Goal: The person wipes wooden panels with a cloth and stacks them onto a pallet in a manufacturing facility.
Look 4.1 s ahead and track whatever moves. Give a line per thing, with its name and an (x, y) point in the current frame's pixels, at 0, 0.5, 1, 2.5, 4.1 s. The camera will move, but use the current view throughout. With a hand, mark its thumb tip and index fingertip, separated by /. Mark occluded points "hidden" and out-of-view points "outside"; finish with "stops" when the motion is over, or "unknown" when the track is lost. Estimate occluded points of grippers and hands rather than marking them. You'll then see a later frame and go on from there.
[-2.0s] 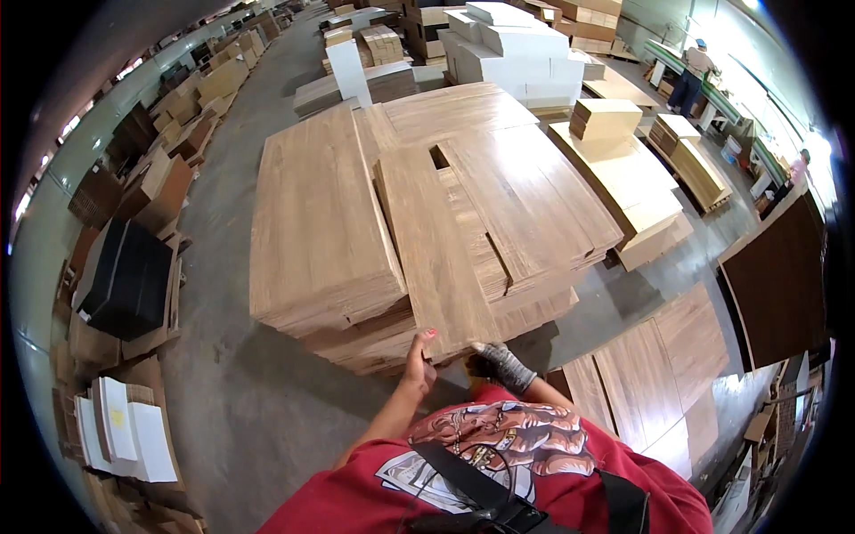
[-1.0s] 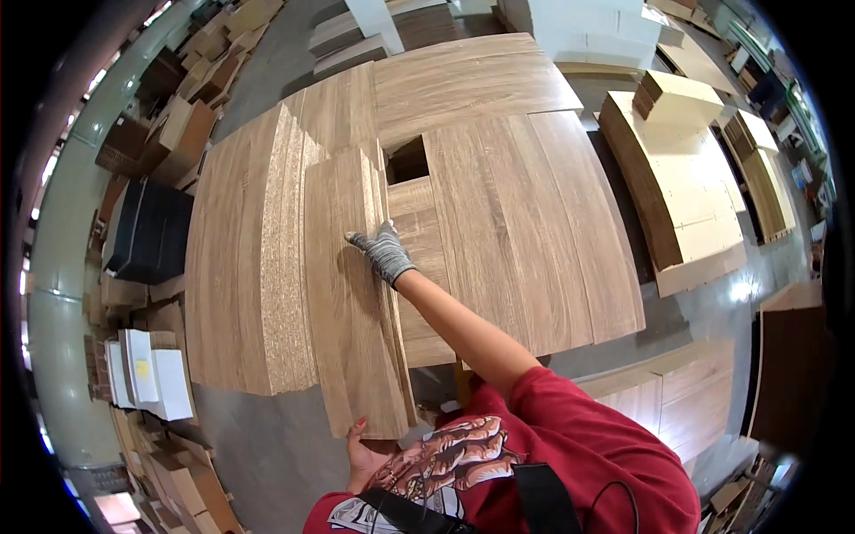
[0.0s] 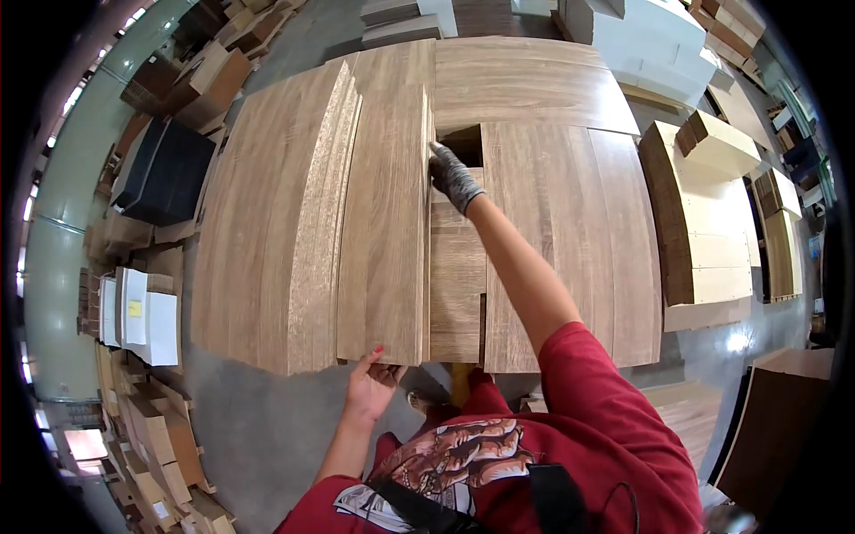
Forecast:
left hand: (374, 353)/(382, 346) (445, 353)/(420, 341) (439, 360)/(429, 350) (433, 371)/(428, 370) (465, 503)/(466, 499)
right hand: (431, 142)/(422, 149) (416, 149)/(409, 156) (430, 126)/(424, 123) (444, 174)/(437, 159) outside

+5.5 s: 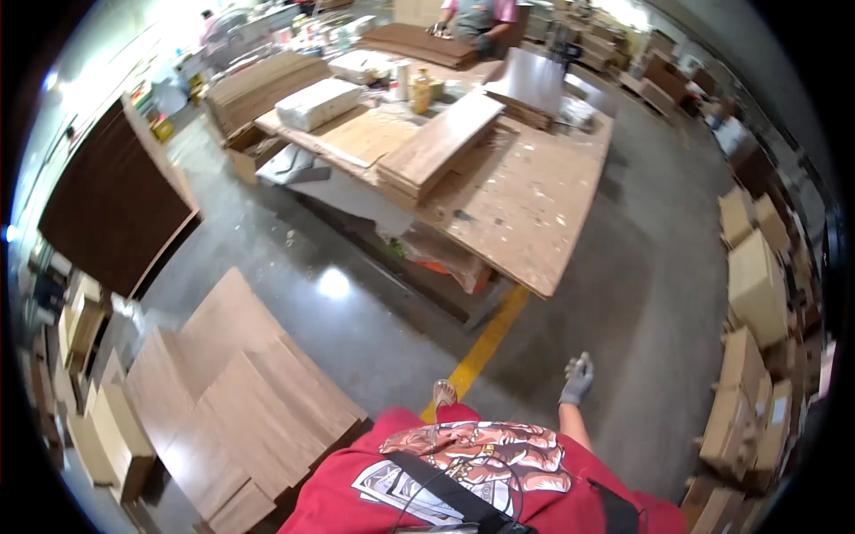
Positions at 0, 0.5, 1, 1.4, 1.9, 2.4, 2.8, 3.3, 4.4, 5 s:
bundle of narrow light oak panels: (441, 144) (441, 144) (450, 144) (450, 153) (439, 154) (417, 168) (410, 173) (384, 300) outside outside
left hand: (355, 419)/(357, 424) (338, 338)/(341, 345) (410, 200)/(415, 209) (417, 182)/(418, 195) (390, 201)/(389, 217) (344, 231)/(349, 241) (341, 229)/(351, 238) (342, 422)/(347, 411) outside outside
right hand: (582, 359)/(582, 352) (494, 201)/(495, 196) (530, 109)/(529, 111) (510, 111)/(507, 117) (512, 122)/(509, 126) (494, 133)/(488, 138) (491, 118)/(488, 124) (420, 169)/(413, 178) (289, 443)/(281, 449) (227, 494)/(235, 492)

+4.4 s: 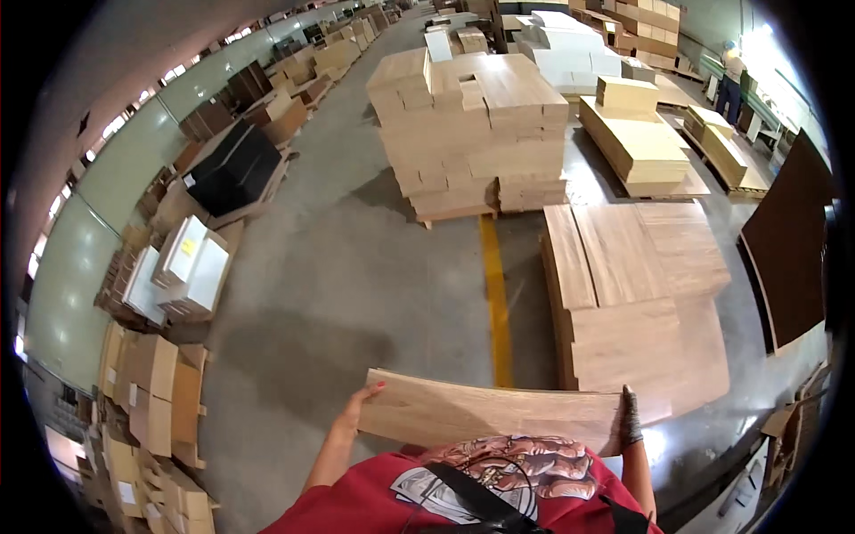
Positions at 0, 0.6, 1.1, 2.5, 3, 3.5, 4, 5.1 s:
bundle of narrow light oak panels: (494, 415) (482, 293) (481, 197) (440, 80) (442, 85) (444, 91) (441, 75) (435, 81)
left hand: (375, 388)/(383, 386) (386, 266)/(395, 274) (411, 173)/(417, 182) (406, 106)/(407, 117) (417, 99)/(420, 109) (420, 102)/(420, 116) (434, 93)/(436, 106) (425, 94)/(438, 104)
right hand: (618, 409)/(613, 387) (608, 290)/(600, 293) (591, 210)/(582, 222) (448, 61)/(444, 66) (454, 67)/(443, 65) (472, 69)/(467, 78) (454, 64)/(450, 67) (449, 59)/(444, 63)

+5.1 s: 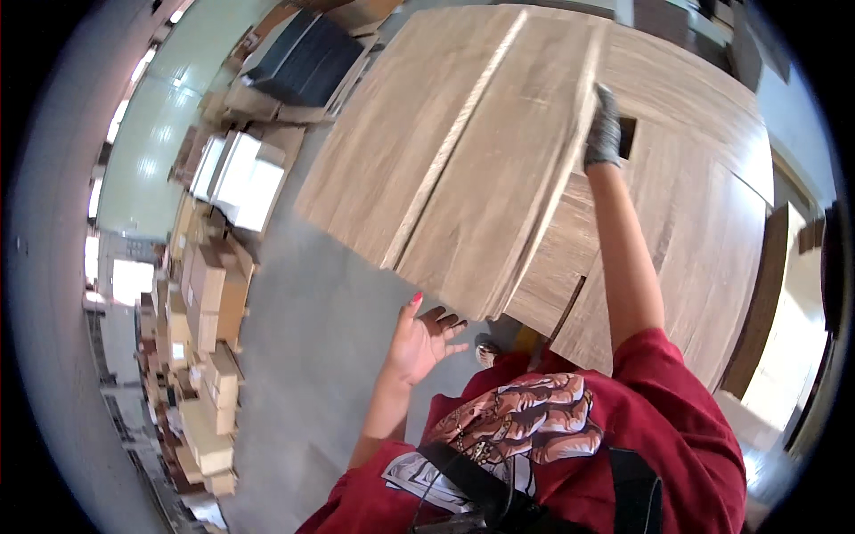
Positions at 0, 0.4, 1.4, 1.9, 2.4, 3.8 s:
left hand: (407, 305)/(450, 306) (420, 415)/(420, 409) outside (430, 524)/(444, 510) (434, 528)/(450, 518) outside
right hand: (586, 90)/(570, 87) (569, 141)/(552, 132) (318, 319)/(332, 329) (313, 429)/(321, 427) (329, 508)/(330, 499) outside

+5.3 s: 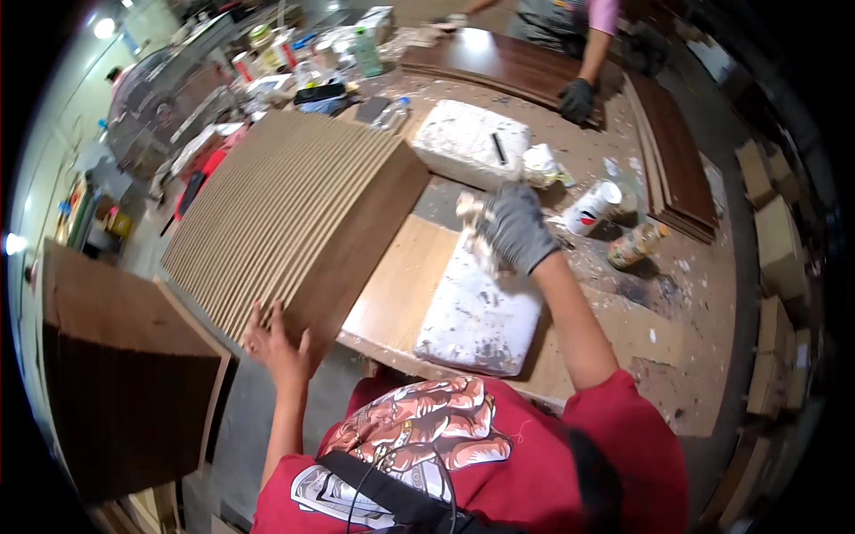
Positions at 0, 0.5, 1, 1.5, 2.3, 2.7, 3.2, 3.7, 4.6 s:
single narrow oak panel: (361, 254) (361, 254) (361, 254) (362, 246) (365, 258) (365, 258) (362, 259) (362, 258) (377, 277)
crumpled white cloth: (476, 230) (531, 241) (659, 218) (655, 228) (673, 279) (687, 276) (683, 273) (658, 240) (308, 360)
plastic bottle with orange cap: (636, 244) (636, 244) (633, 247) (630, 247) (682, 223) (657, 233) (656, 238) (636, 254) (638, 263)
left hand: (302, 334)/(275, 302) (304, 334)/(280, 300) (305, 333)/(285, 301) (310, 339)/(292, 307) (303, 347)/(296, 342) (305, 344)/(299, 342) (306, 345)/(299, 341) (303, 348)/(297, 341) (328, 389)/(320, 377)
right hand: (471, 219)/(470, 211) (555, 228)/(540, 216) (660, 218)/(665, 211) (655, 226)/(668, 219) (692, 252)/(689, 246) (708, 250)/(704, 243) (701, 253)/(697, 248) (661, 227)/(670, 223) (310, 377)/(298, 362)

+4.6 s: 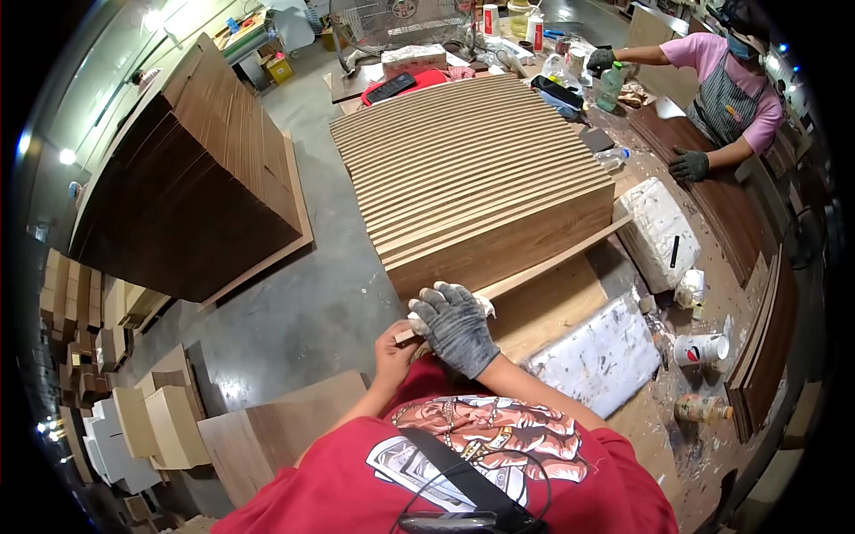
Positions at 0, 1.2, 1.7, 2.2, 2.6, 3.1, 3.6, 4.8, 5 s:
single narrow oak panel: (524, 279) (518, 284) (530, 281) (516, 332) (521, 360) (521, 356) (522, 359) (538, 370) (545, 367)
crumpled white cloth: (430, 307) (586, 247) (646, 227) (657, 292) (660, 354) (517, 337) (533, 340) (678, 409) (587, 381)
left hand: (420, 340)/(423, 327) (425, 331)/(429, 317) (426, 331)/(430, 318) (368, 330)/(357, 322) (404, 309)/(403, 311) (396, 292)/(410, 300) (414, 324)/(418, 318) (419, 366)/(417, 371) (424, 360)/(428, 363)
right hand: (421, 322)/(418, 302) (601, 239)/(596, 219) (644, 215)/(646, 203) (671, 280)/(674, 266) (679, 349)/(678, 340) (505, 357)/(506, 328) (525, 355)/(532, 330) (687, 420)/(692, 408) (578, 392)/(587, 373)

